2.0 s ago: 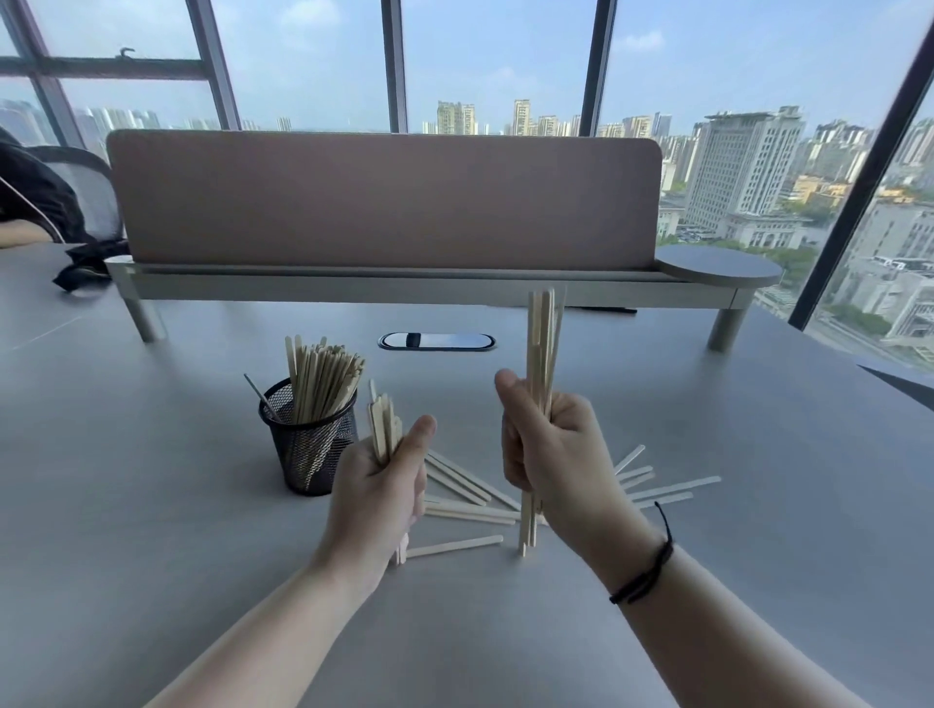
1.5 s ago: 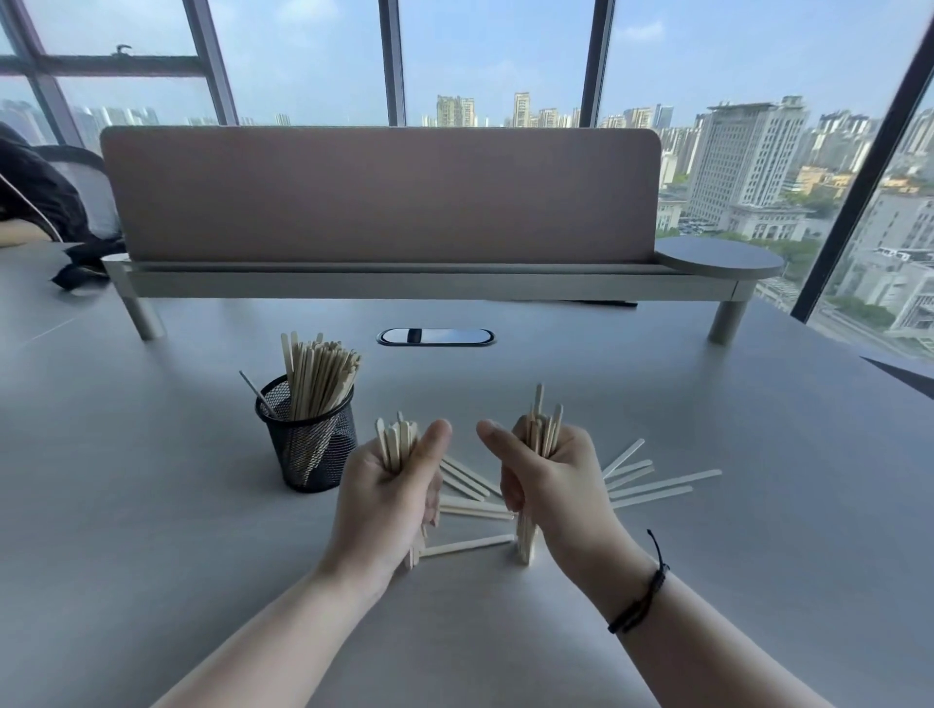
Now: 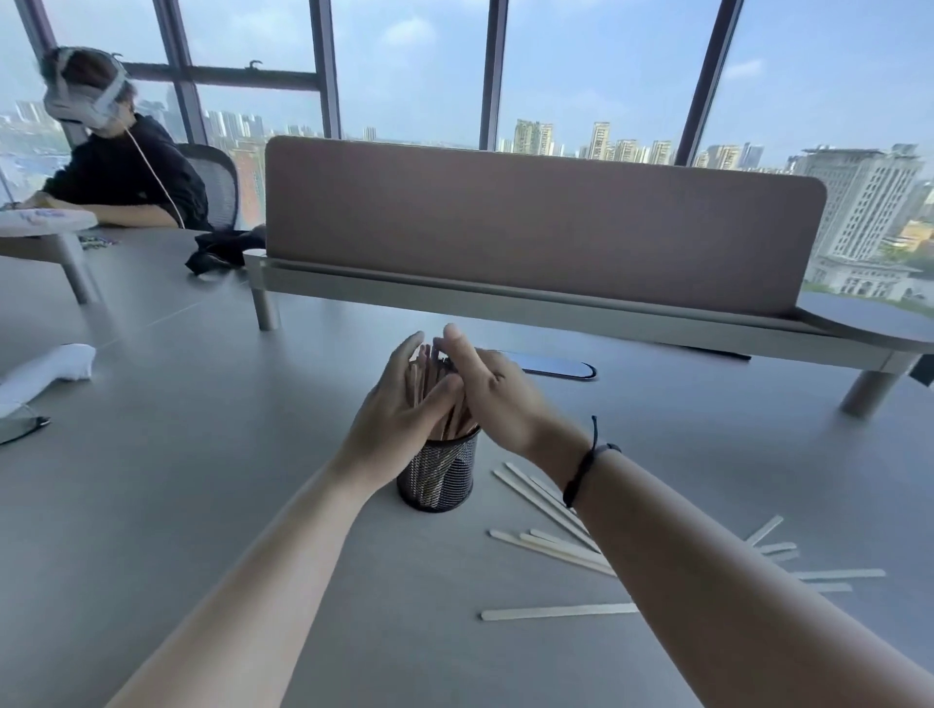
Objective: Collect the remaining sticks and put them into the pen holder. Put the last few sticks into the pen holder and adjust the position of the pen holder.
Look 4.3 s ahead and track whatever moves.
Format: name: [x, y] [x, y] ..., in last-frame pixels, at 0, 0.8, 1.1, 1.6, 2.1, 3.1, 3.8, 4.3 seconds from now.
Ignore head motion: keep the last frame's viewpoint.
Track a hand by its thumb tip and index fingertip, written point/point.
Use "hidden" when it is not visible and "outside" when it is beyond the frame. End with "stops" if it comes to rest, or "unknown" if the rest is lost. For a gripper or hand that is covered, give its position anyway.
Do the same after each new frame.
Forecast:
bunch of flat wooden sticks: [550, 526] [550, 526] [550, 526] [534, 537] [585, 565] [588, 550] [578, 543] [583, 542]
small bunch of flat wooden sticks: [795, 565] [795, 565] [772, 574] [765, 558] [702, 523] hidden hidden hidden
left hand: [468, 373]/[429, 335] [476, 372]/[453, 318] [676, 602]/[664, 496] [599, 563]/[601, 529] [691, 603]/[692, 577] [665, 590]/[630, 493] [615, 564]/[627, 524] [621, 558]/[622, 519]
right hand: [442, 329]/[430, 372] [722, 595]/[709, 510] [745, 580]/[720, 503] [729, 559]/[730, 549] [669, 521]/[675, 521] [665, 449]/[621, 462] [610, 582]/[599, 505] [624, 574]/[608, 512]

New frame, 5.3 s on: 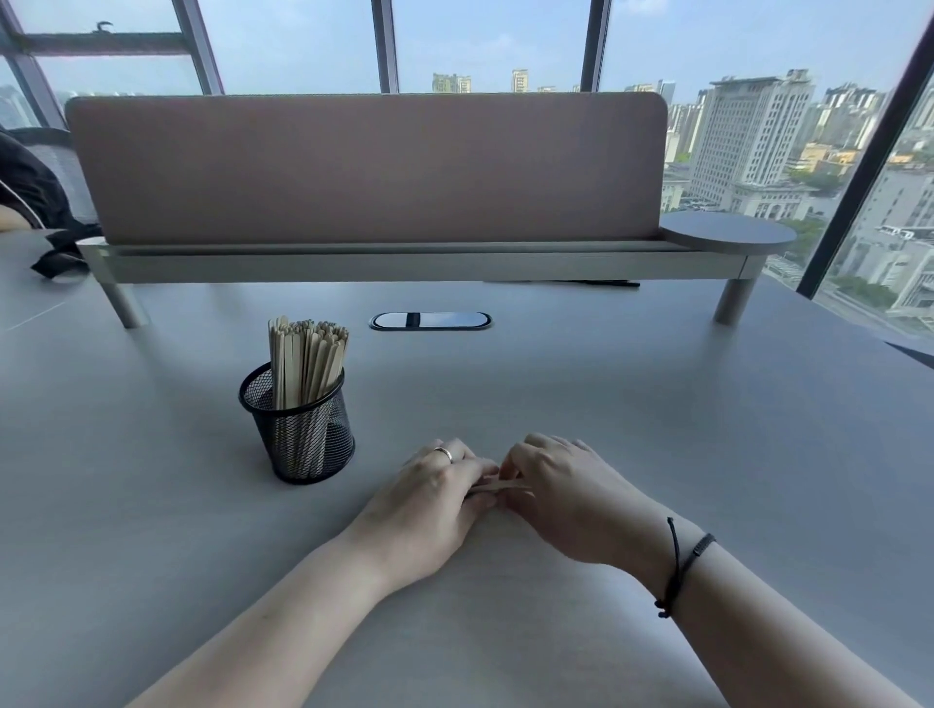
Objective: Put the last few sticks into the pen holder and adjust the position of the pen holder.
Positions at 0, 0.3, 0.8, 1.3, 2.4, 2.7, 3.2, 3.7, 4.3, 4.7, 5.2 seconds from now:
black mesh pen holder: [301, 426] [301, 426] [301, 426] [301, 426] [301, 426] [301, 426] [301, 426] [301, 426] [301, 426] [301, 426] [424, 458]
bunch of flat wooden sticks: [489, 485] [482, 486] [481, 477] [369, 418] [378, 438] [389, 437] [206, 263] [297, 378] hidden hidden hidden
pair of wooden sticks: hidden hidden hidden [452, 499] [506, 389] [428, 467] hidden hidden hidden hidden hidden
left hand: [497, 488]/[507, 473] [496, 493]/[501, 479] [472, 474]/[482, 467] [408, 385]/[372, 445] [421, 395]/[398, 452] [441, 398]/[427, 461] [243, 203]/[208, 275] [337, 283]/[314, 260] [346, 356]/[350, 351] [378, 407]/[269, 320] [372, 457]/[365, 392]
right hand: [498, 481]/[498, 469] [493, 478]/[496, 474] [492, 498]/[499, 479] [498, 494]/[496, 496] [508, 418]/[485, 436] [421, 477]/[431, 520] [432, 487]/[433, 506] [433, 486]/[436, 506] [433, 488]/[431, 504] [433, 485]/[431, 495] [432, 513]/[455, 415]

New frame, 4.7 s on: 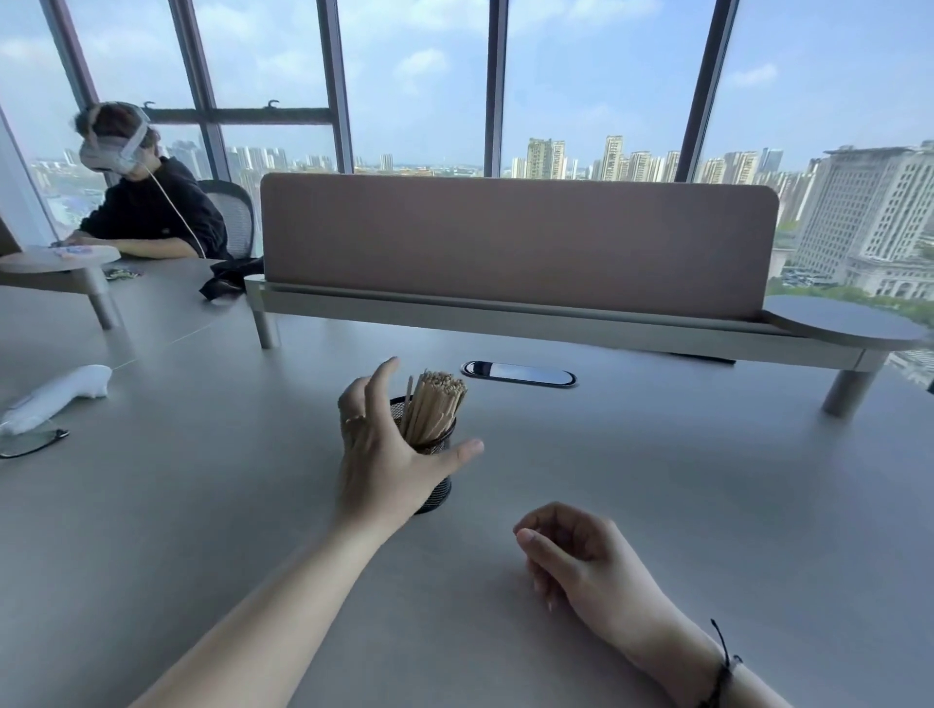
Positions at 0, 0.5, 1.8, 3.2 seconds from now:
black mesh pen holder: [432, 461] [514, 506] [538, 464] [642, 381]
left hand: [478, 451]/[399, 362] [466, 496]/[463, 435] [513, 463]/[523, 451] [619, 388]/[625, 363]
right hand: [520, 533]/[517, 542] [516, 560]/[543, 470] [499, 475]/[535, 450] [612, 400]/[634, 376]

